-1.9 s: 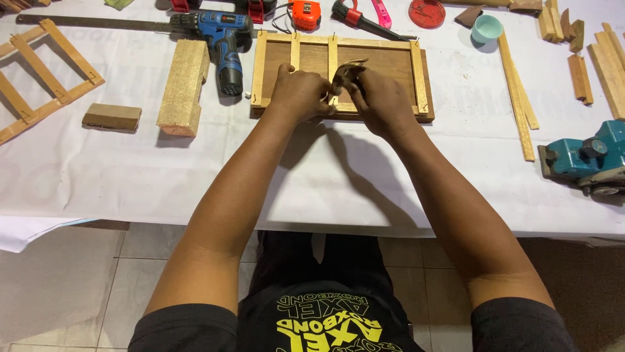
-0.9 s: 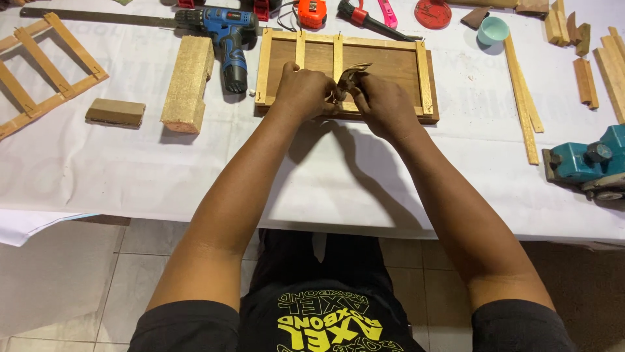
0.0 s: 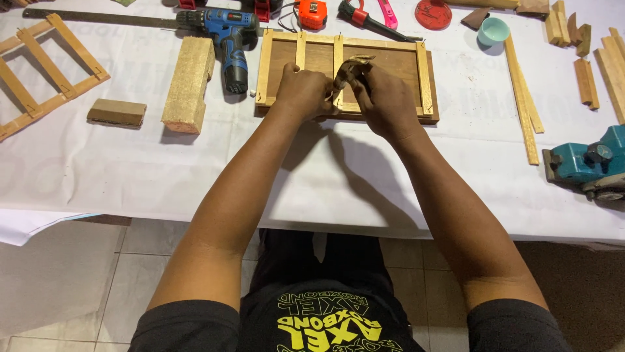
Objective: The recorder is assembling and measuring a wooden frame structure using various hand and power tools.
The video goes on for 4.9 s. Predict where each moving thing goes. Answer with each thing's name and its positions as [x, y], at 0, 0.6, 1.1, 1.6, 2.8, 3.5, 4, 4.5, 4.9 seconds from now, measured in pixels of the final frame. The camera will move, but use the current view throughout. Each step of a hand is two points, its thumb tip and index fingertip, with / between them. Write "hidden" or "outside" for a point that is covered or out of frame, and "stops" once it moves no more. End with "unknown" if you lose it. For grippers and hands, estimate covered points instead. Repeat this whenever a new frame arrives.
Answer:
claw hammer with dark handle: [356, 72] [363, 66] [358, 73] [354, 85] [389, 61] [398, 68] [398, 68] [398, 68] hidden
small metal nail: hidden hidden hidden hidden hidden hidden hidden [413, 18] [358, 43]
left hand: [335, 114]/[330, 99] [336, 113]/[334, 95] [335, 113]/[330, 97] [338, 113]/[332, 99] [378, 70]/[376, 61] [410, 25]/[409, 29] [406, 32]/[404, 35] [403, 26]/[403, 24] [350, 45]/[350, 40]
right hand: [352, 82]/[354, 76] [357, 76]/[357, 67] [351, 81]/[354, 74] [352, 91]/[355, 88] [389, 79]/[389, 56] [433, 31]/[434, 20] [422, 38]/[425, 31] [418, 23]/[422, 19] [366, 47]/[365, 40]

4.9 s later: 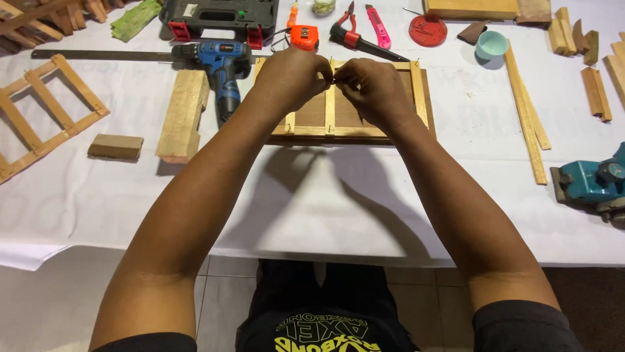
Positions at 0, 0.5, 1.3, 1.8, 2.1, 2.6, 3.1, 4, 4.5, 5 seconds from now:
claw hammer with dark handle: hidden hidden [369, 81] [363, 81] [356, 80] [347, 96] [341, 100] [352, 68] [339, 83] [338, 83]
small metal nail: [333, 81] [318, 78] hidden hidden hidden hidden hidden hidden hidden hidden
left hand: [326, 83]/[327, 78] [317, 86]/[317, 78] [357, 79]/[355, 78] [332, 74]/[332, 69] [328, 87]/[326, 82] [328, 101]/[324, 94] [328, 102]/[325, 94] [326, 78]/[329, 71] stops
right hand: [341, 85]/[339, 78] [322, 75]/[324, 72] [366, 87]/[366, 72] [365, 89]/[361, 69] [359, 88]/[354, 68] [353, 109]/[343, 80] [348, 112]/[336, 83] [357, 81]/[347, 51] [346, 99]/[334, 67] [343, 101]/[330, 68]

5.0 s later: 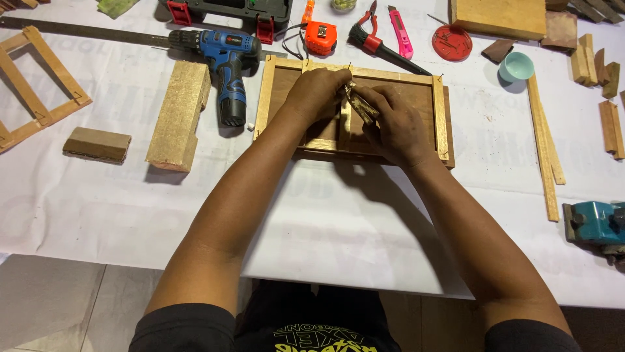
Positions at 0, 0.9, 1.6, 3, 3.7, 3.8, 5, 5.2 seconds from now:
claw hammer with dark handle: [364, 107] [375, 122] [371, 133] [324, 86] [326, 82] [325, 90] [314, 117] [312, 127]
left hand: [343, 93]/[344, 85] [342, 104]/[345, 103] [347, 113]/[344, 108] [309, 76]/[306, 65] [307, 82]/[303, 75] [306, 90]/[303, 82] [293, 105]/[294, 99] [290, 112]/[291, 106]
right hand: [366, 125]/[357, 88] [382, 135]/[372, 102] [374, 147]/[367, 112] [328, 102]/[312, 63] [334, 98]/[317, 61] [334, 107]/[317, 70] [324, 132]/[303, 98] [322, 143]/[302, 109]

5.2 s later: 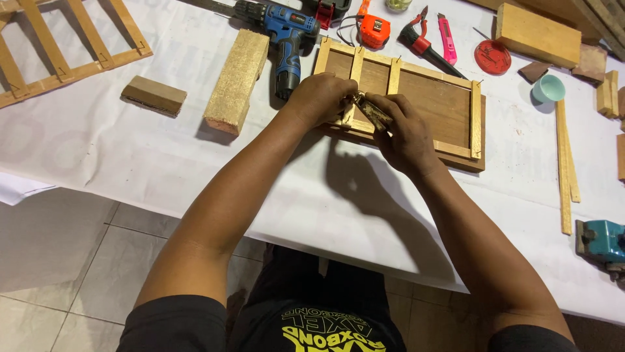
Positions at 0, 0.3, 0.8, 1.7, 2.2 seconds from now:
claw hammer with dark handle: [375, 113] [365, 119] [373, 117] [454, 106] [446, 100]
left hand: [347, 101]/[348, 95] [344, 104]/[350, 96] [347, 99]/[352, 96] [442, 91]/[438, 86] [441, 96]/[435, 94]
right hand: [379, 130]/[371, 95] [370, 134]/[362, 100] [377, 133]/[369, 98] [452, 116]/[455, 95] [437, 110]/[447, 99]

